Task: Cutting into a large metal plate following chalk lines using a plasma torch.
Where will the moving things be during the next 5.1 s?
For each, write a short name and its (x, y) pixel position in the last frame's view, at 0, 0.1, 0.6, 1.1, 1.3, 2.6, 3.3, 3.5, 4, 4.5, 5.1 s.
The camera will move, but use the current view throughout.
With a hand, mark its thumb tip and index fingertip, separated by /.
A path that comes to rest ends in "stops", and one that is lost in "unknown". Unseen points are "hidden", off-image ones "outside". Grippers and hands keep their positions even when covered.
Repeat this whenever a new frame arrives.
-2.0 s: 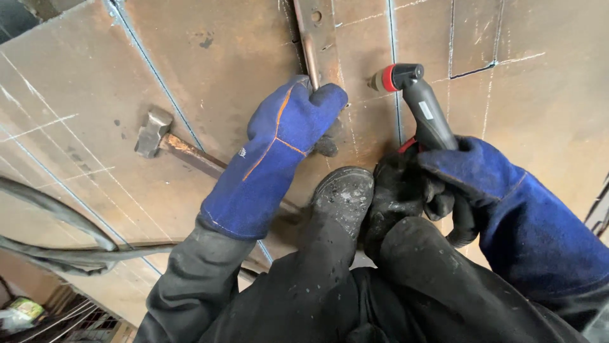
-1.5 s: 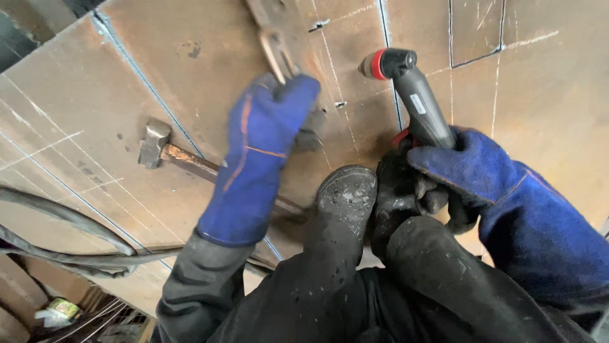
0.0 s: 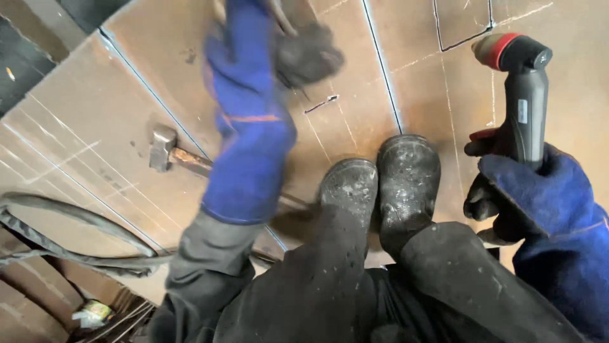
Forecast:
black plasma torch with red nozzle ring: hidden (526, 96) (523, 83) (531, 48) (515, 72) (462, 81) (448, 86) (444, 81) (437, 77) (419, 75) (378, 45)
metal straightedge guide with handle: (293, 14) (302, 18) (306, 20) hidden hidden (287, 42) (301, 51) (304, 49) (304, 44) (308, 45) (304, 49)
left hand: (257, 31)/(260, 12) (261, 21)/(262, 7) (366, 78)/(353, 62) (308, 9)/(302, 11) (302, 2)/(302, 15) (323, 87)/(318, 105) (335, 96)/(332, 106) (338, 95)/(335, 103) (337, 94)/(337, 103) (342, 95)/(339, 106) (343, 99)/(344, 110)

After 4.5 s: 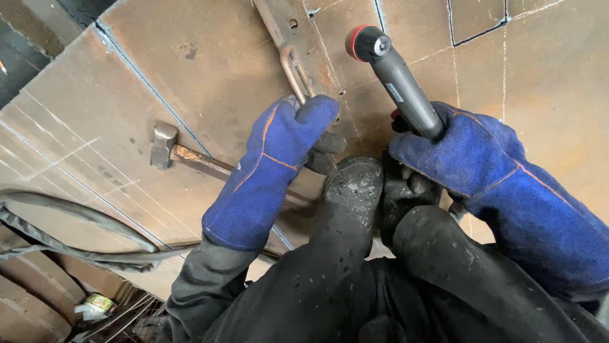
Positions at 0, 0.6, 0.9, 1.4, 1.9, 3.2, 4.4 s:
black plasma torch with red nozzle ring: (400, 84) (363, 56) (374, 48) (378, 45) (378, 49) (383, 40) (377, 37)
left hand: (328, 101)/(328, 112) (329, 105)/(332, 115) (331, 108)/(331, 119) (332, 109)/(323, 123) (327, 108)/(328, 115) (326, 103)/(326, 114) (338, 106)/(337, 122)
right hand: (389, 147)/(399, 118) (365, 121)/(380, 93) (371, 111)/(374, 99) (373, 113)/(379, 96) (375, 113)/(379, 90) (377, 110)/(376, 90) (375, 105)/(388, 92)

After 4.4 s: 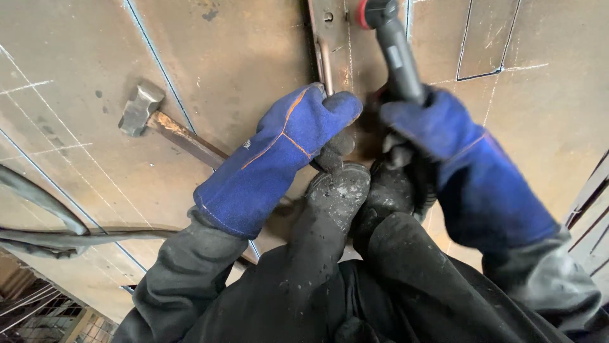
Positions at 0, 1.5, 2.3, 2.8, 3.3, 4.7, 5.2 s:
black plasma torch with red nozzle ring: (398, 54) (392, 61) (373, 69) (378, 64) (375, 68) (378, 72) (377, 73)
left hand: (357, 105)/(346, 122) (362, 103)/(349, 119) (360, 109)/(330, 119) (358, 106)/(343, 121) (362, 108)/(330, 115) (362, 102)/(350, 110) (358, 103)/(346, 114)
right hand: (384, 115)/(392, 107) (378, 114)/(389, 112) (364, 122)/(389, 105) (366, 120)/(391, 110) (371, 121)/(393, 107) (373, 126)/(394, 112) (371, 131)/(396, 118)

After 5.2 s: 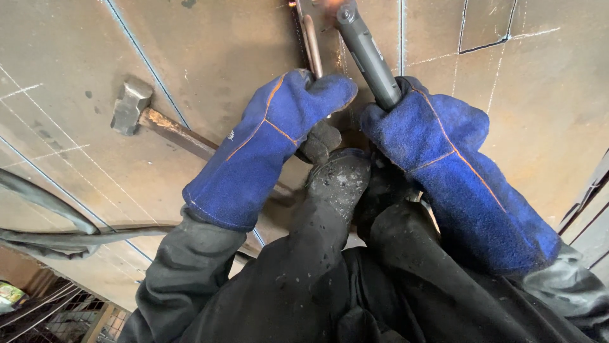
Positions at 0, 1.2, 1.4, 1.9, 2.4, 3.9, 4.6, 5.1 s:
black plasma torch with red nozzle ring: (366, 52) (363, 63) (361, 63) (358, 69) (359, 71) (367, 80) stops
right hand: (363, 115)/(389, 99) (361, 119)/(389, 101) (362, 117)/(387, 101) (359, 121)/(383, 103) (364, 122)/(384, 112) (367, 130)/(386, 122) (367, 128)/(387, 117) (364, 134)/(388, 120)

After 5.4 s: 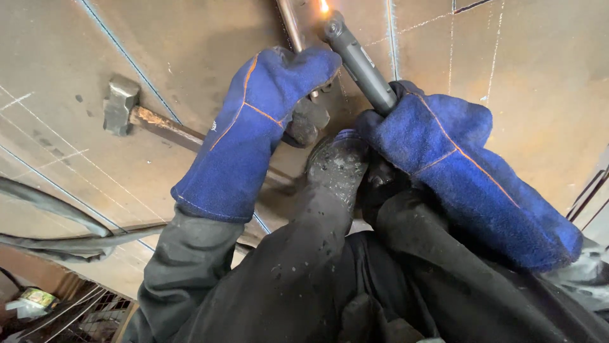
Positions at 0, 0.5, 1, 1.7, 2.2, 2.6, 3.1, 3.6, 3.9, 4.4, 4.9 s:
black plasma torch with red nozzle ring: (359, 66) (361, 69) (360, 71) (373, 69) (373, 69) (376, 69) (375, 75) (373, 79) (374, 78) (378, 78) (373, 83)
metal straightedge guide with handle: (297, 14) (299, 16) (300, 19) (312, 24) (309, 29) (310, 27) (312, 28) (311, 28) (310, 29) (313, 32) (307, 31)
left hand: (327, 63)/(326, 68) (333, 63)/(325, 75) (330, 57)/(320, 77) (333, 51)/(320, 71) (337, 51)/(312, 82) (339, 52)/(314, 79) (342, 52)/(313, 81) (339, 52)/(310, 77) (341, 47)/(313, 73) (346, 44)/(328, 56) (336, 47)/(321, 51)
right hand: (364, 119)/(389, 102) (364, 122)/(388, 106) (363, 125)/(387, 113) (369, 127)/(387, 117) (373, 125)/(391, 113) (374, 127)/(388, 116) (373, 131)/(388, 122) (370, 131)/(382, 122) (372, 131)/(380, 123) (375, 130)/(378, 129) (372, 131)/(382, 131)

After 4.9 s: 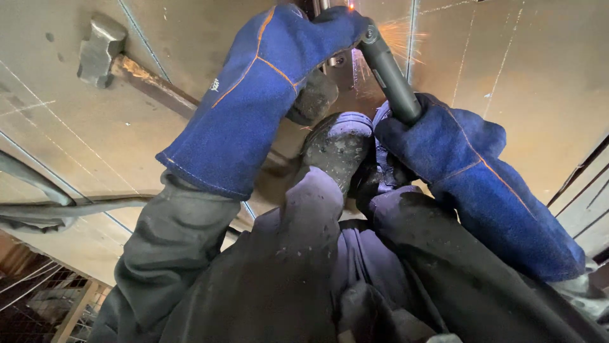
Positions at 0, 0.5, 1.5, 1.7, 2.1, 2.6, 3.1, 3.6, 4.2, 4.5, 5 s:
black plasma torch with red nozzle ring: (387, 72) (432, 55) (394, 67) (391, 68) (392, 73) (393, 71) (425, 61) (457, 59) (474, 62) (468, 65) (464, 66)
metal straightedge guide with handle: (328, 4) outside (335, 1) (332, 3) (332, 4) outside outside outside outside outside outside
left hand: (360, 25)/(338, 30) (352, 23)/(322, 54) (362, 30)/(334, 57) (361, 25)/(338, 46) (357, 26)/(334, 52) (361, 27)/(318, 53) (357, 22)/(338, 40) (337, 14)/(323, 31) (332, 23)/(321, 41) (345, 12)/(331, 27) (348, 18)/(333, 30)
right hand: (380, 123)/(390, 124) (397, 124)/(413, 115) (382, 123)/(400, 118) (381, 121)/(401, 117) (379, 122)/(399, 112) (382, 125)/(390, 121) (401, 130)/(414, 109) (430, 126)/(430, 104) (432, 128)/(443, 112) (441, 124)/(455, 103) (439, 124)/(451, 103)

